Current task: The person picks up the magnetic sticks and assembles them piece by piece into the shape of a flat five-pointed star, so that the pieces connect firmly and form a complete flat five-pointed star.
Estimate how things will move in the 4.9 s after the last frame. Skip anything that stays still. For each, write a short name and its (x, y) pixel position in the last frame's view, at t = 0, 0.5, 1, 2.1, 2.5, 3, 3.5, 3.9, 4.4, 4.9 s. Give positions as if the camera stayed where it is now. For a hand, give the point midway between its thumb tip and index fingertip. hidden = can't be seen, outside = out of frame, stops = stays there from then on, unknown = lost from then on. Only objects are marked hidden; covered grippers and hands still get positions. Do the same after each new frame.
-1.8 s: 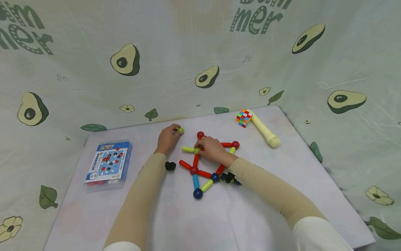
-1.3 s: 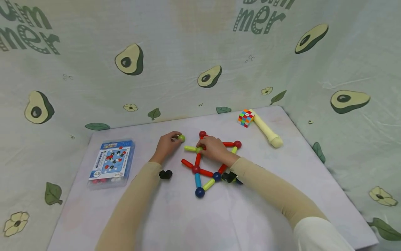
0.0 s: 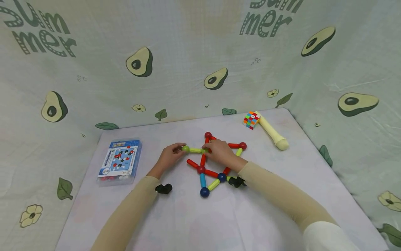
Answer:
light green magnetic ball: (186, 149) (186, 153) (187, 156) (185, 154) (177, 149) (178, 150) (177, 152) (177, 152) (176, 148) (176, 148)
multicolored magnetic stick star assembly: (219, 161) (219, 161) (219, 161) (217, 160) (206, 158) (206, 158) (205, 158) stops
left hand: (186, 149) (186, 151) (186, 154) (186, 155) (177, 149) (189, 164) (191, 165) (192, 165) (190, 160) (212, 161)
right hand: (204, 153) (200, 171) (199, 172) (210, 165) (223, 158) (223, 161) (217, 160) (219, 161) (230, 153) (231, 153)

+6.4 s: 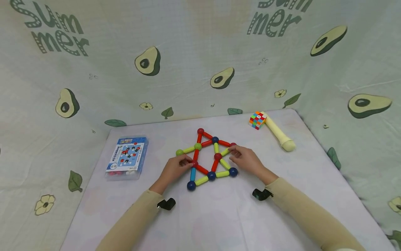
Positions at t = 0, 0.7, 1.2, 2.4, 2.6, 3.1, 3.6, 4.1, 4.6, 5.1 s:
left hand: (193, 165) (195, 165) (194, 158) (200, 145) (199, 145) (198, 145) (197, 145) (191, 149) (192, 164) (193, 163)
right hand: (231, 155) (219, 159) (221, 156) (219, 159) stops

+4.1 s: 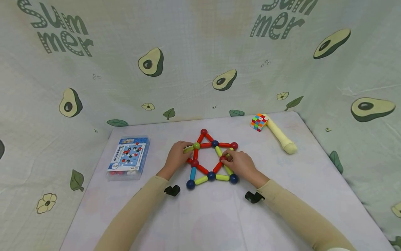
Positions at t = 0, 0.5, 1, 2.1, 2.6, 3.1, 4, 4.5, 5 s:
left hand: (193, 150) (194, 165) (195, 164) (183, 158) (177, 154) (177, 154) (195, 164) stops
right hand: (223, 161) (223, 161) (222, 161) (233, 150) (233, 146) (233, 147) (221, 161) stops

